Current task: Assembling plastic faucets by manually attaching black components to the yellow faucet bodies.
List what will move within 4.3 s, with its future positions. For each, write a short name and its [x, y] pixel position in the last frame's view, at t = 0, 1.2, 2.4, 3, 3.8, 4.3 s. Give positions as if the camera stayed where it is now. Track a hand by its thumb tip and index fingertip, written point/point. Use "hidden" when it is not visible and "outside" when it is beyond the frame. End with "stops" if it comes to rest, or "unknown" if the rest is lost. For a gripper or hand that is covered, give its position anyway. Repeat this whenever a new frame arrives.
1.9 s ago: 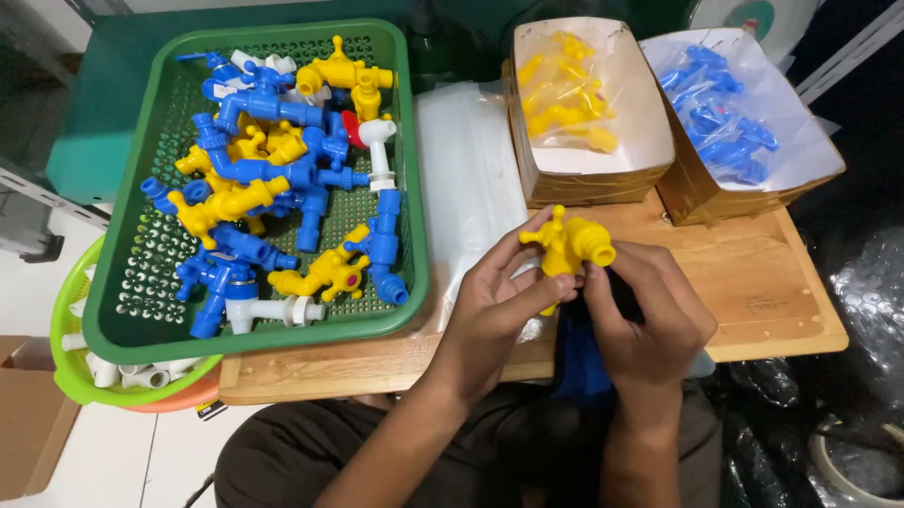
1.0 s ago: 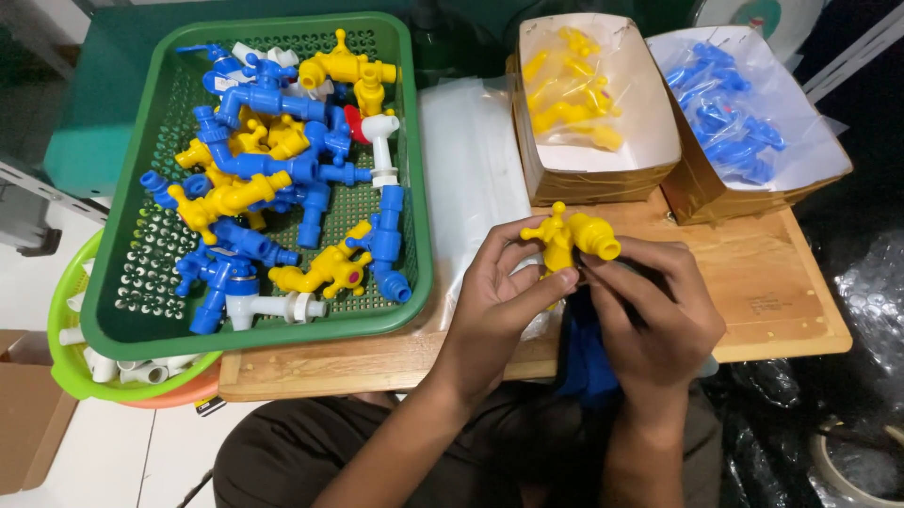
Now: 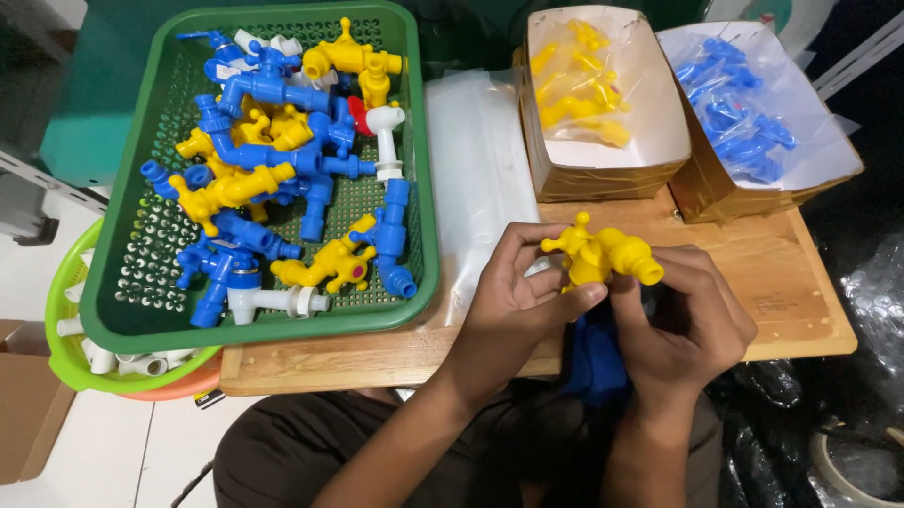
yellow plastic faucet: [596, 257] [573, 254] [571, 253] [567, 241] [568, 251] [577, 242]
blue and black cloth: [599, 349] [595, 334] stops
left hand: [595, 293]/[567, 240] [573, 270]/[582, 251] [568, 259]/[577, 251] [572, 271]/[556, 233] [569, 270]/[574, 249] [575, 268]/[543, 229]
right hand: [622, 260]/[639, 270] [623, 253]/[621, 251] [620, 235]/[622, 229] [594, 256]/[590, 251] [605, 250]/[601, 242] [598, 253]/[599, 252]

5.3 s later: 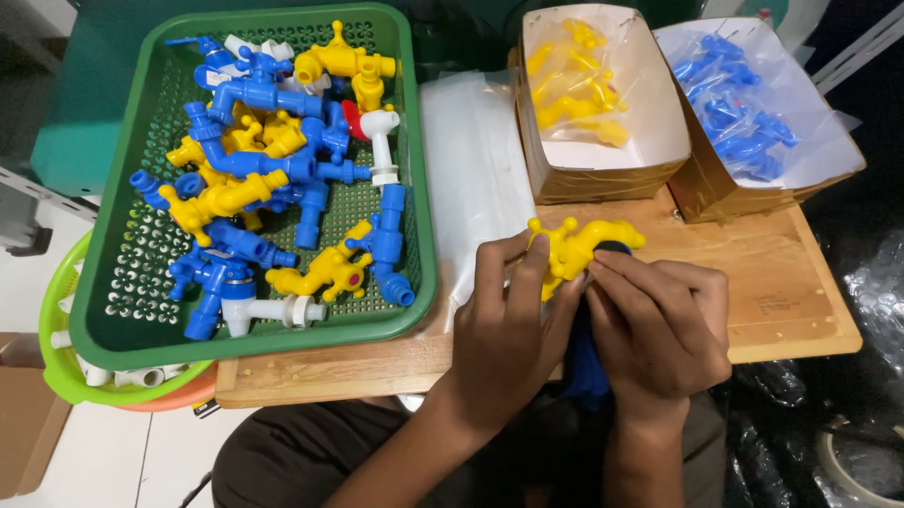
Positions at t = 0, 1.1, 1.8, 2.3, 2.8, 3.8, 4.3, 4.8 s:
left hand: [578, 274]/[548, 240] [577, 279]/[552, 245] [580, 287]/[565, 255] [562, 276]/[570, 259] [561, 280]/[569, 254] [585, 276]/[534, 233] [590, 282]/[552, 254] [573, 274]/[588, 270]
right hand: [589, 267]/[591, 265] [597, 252]/[609, 257] [606, 258]/[629, 304] [603, 259]/[617, 281] [626, 254]/[657, 299] [629, 252]/[657, 290] [619, 249]/[631, 281] [644, 245]/[662, 269]

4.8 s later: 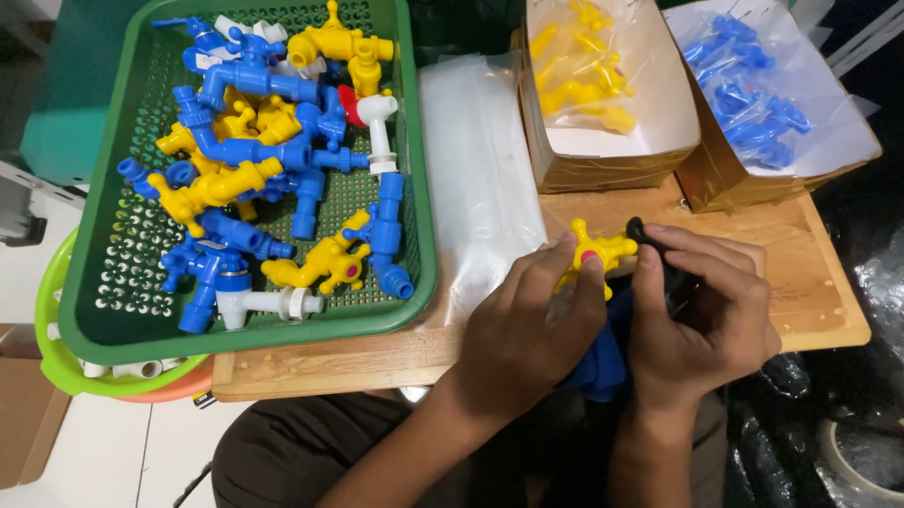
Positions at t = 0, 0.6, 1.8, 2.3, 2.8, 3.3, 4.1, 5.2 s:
yellow plastic faucet: [596, 253] [582, 252] [590, 245] [600, 248] [607, 261] [608, 251] [623, 264] [621, 266]
left hand: [580, 266]/[596, 262] [575, 273]/[580, 257] [571, 262]/[594, 230] [584, 280]/[593, 227] [602, 291]/[626, 242] [597, 281]/[605, 228] [600, 284]/[630, 248] [598, 285]/[626, 249]
right hand: [655, 235]/[674, 261] [601, 251]/[623, 272] [629, 279]/[646, 269] [606, 273]/[619, 272] [644, 269]/[650, 258] [625, 269]/[633, 259] [673, 259]/[661, 238] [670, 248]/[670, 243]

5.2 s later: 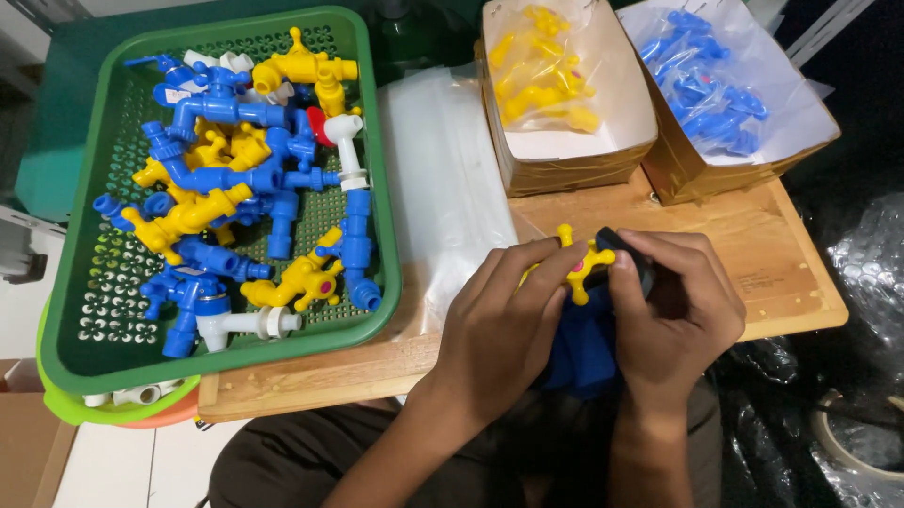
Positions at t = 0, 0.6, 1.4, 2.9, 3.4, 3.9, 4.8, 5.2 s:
yellow plastic faucet: [578, 262] [569, 259] [568, 259] [571, 258] [556, 261] [546, 249] [535, 246] [526, 235]
left hand: [560, 283]/[581, 247] [557, 282]/[580, 264] [553, 283]/[573, 263] [559, 281]/[566, 239] [547, 276]/[559, 236] [535, 266]/[515, 197] [541, 264]/[500, 173] [529, 258]/[491, 170]
right hand: [624, 242]/[624, 237] [612, 273]/[642, 249] [604, 278]/[636, 253] [615, 262]/[629, 259] [608, 264]/[604, 249] [579, 267]/[603, 258] [570, 265]/[576, 259] [552, 282]/[557, 260]

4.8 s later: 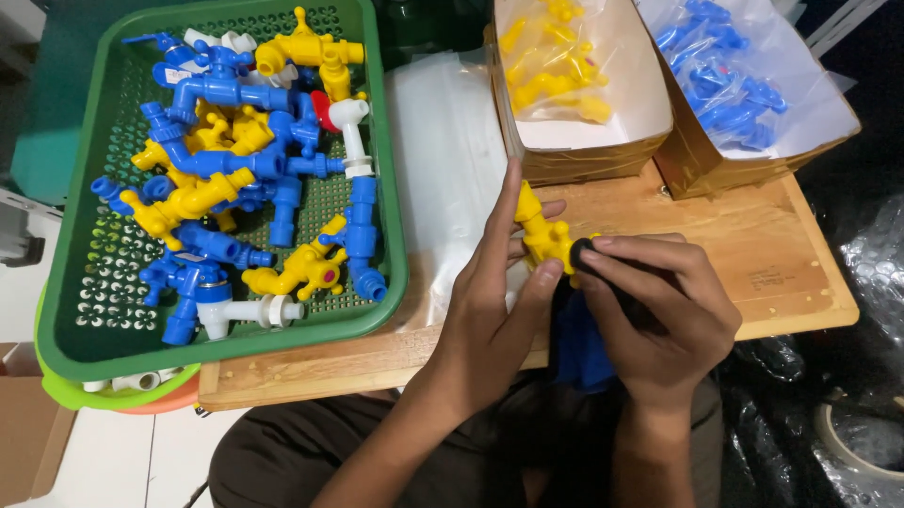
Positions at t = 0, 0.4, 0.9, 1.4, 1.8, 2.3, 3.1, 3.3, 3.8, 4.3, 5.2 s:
yellow plastic faucet: [548, 241] [538, 229] [541, 243] [535, 250] [540, 256] [536, 259] [537, 265] [536, 265] [538, 269] [541, 266] [539, 253]
left hand: [554, 260]/[513, 164] [541, 253]/[503, 162] [538, 249]/[510, 164] [540, 254]/[526, 177] [525, 246]/[526, 180] [568, 277]/[537, 184] [541, 254]/[527, 196] [534, 247]/[523, 195] [531, 247]/[532, 195] [549, 258]/[541, 199] [538, 258]/[519, 185]
right hand: [582, 261]/[589, 255] [564, 278]/[569, 256] [586, 270]/[589, 264] [563, 285]/[558, 277] [580, 282]/[575, 274] [593, 280]/[583, 266] [581, 292]/[569, 293] [581, 295]/[571, 289] [589, 287]/[593, 291] [597, 277]/[594, 270] [610, 268]/[584, 265]

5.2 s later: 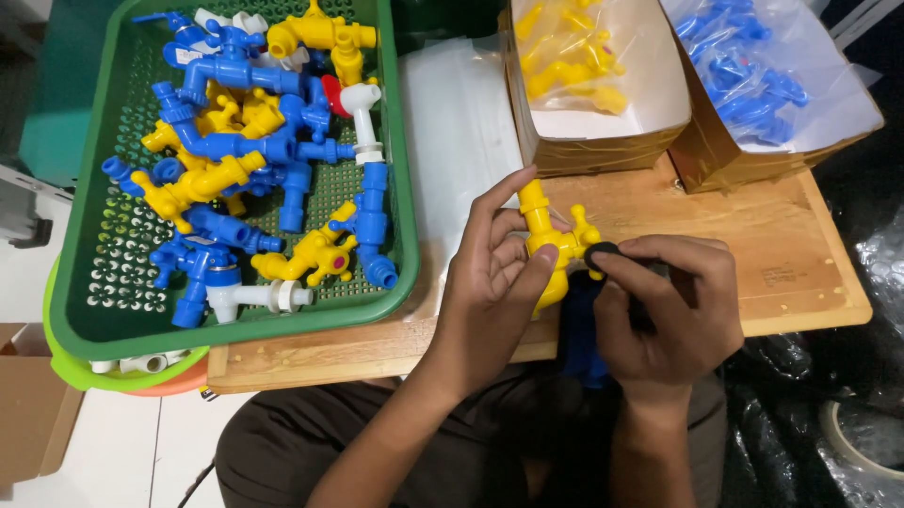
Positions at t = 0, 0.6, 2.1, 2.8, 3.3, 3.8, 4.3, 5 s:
blue and black cloth: [583, 320] [581, 321] [592, 322] [576, 329] [580, 327] [589, 323] [604, 322] [598, 321]
left hand: [552, 250]/[534, 175] [553, 247]/[530, 172] [565, 259]/[557, 235] [560, 256]/[537, 171] [577, 264]/[546, 167] [576, 272]/[556, 173] [557, 251]/[558, 188] [569, 259]/[558, 184]
right hand: [624, 261]/[598, 257] [618, 267]/[590, 264] [628, 281]/[648, 282] [578, 290]/[607, 274] [601, 272]/[603, 280] [629, 274]/[605, 255] [633, 271]/[643, 258] [617, 268]/[631, 258]

